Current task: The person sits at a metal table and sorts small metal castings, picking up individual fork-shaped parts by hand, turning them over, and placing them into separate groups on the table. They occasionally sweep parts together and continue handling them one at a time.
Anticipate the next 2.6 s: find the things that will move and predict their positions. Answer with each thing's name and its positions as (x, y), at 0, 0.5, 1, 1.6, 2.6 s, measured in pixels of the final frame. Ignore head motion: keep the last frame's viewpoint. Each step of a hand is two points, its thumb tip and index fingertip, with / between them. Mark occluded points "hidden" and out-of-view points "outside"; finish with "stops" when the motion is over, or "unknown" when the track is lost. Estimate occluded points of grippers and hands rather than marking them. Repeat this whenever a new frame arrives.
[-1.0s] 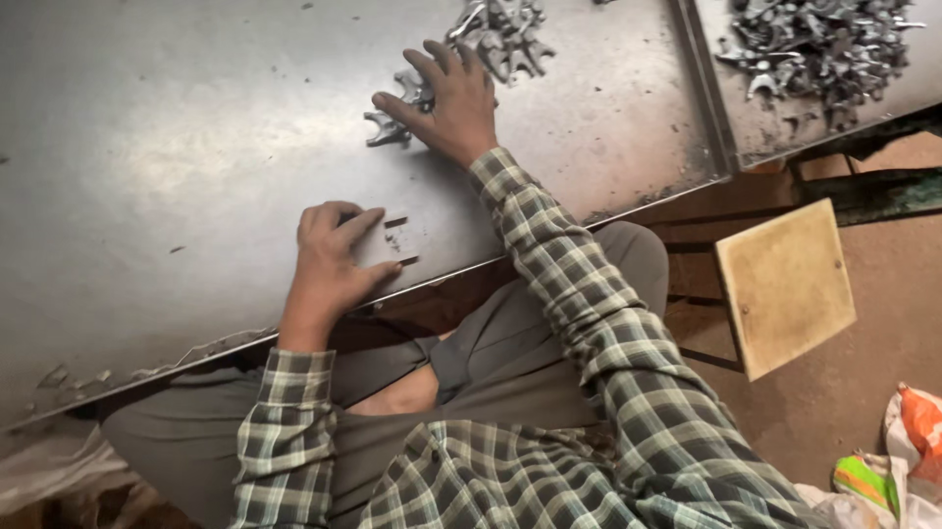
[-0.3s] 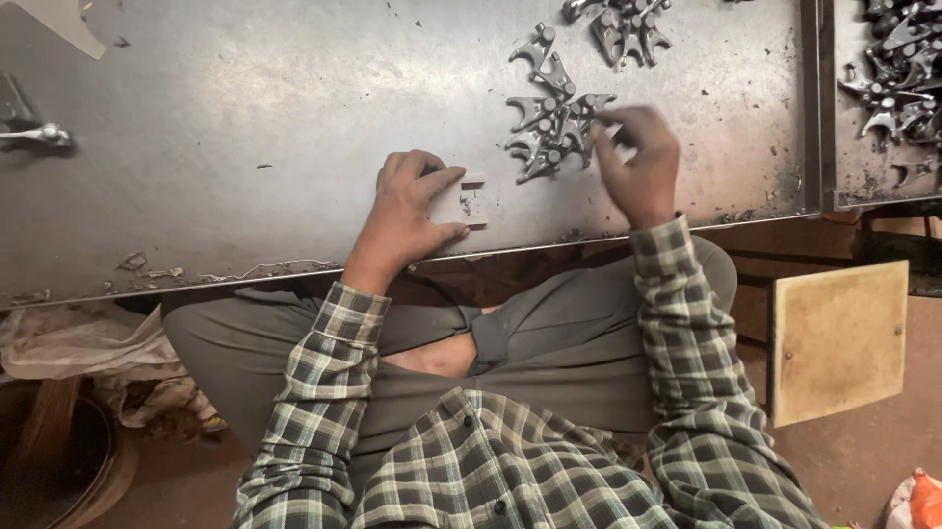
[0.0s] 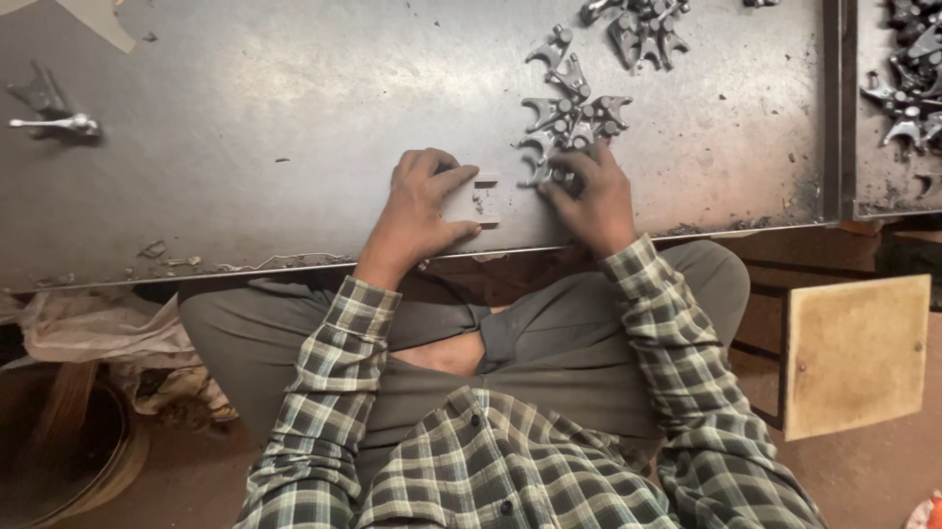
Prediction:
fork-shaped metal casting: (545, 173) (517, 196) (520, 184) (585, 193) hidden
right hand: (542, 188)/(551, 161) (526, 210)/(529, 184) (572, 168)/(567, 151) (593, 205)/(592, 176) (611, 145)/(590, 112)

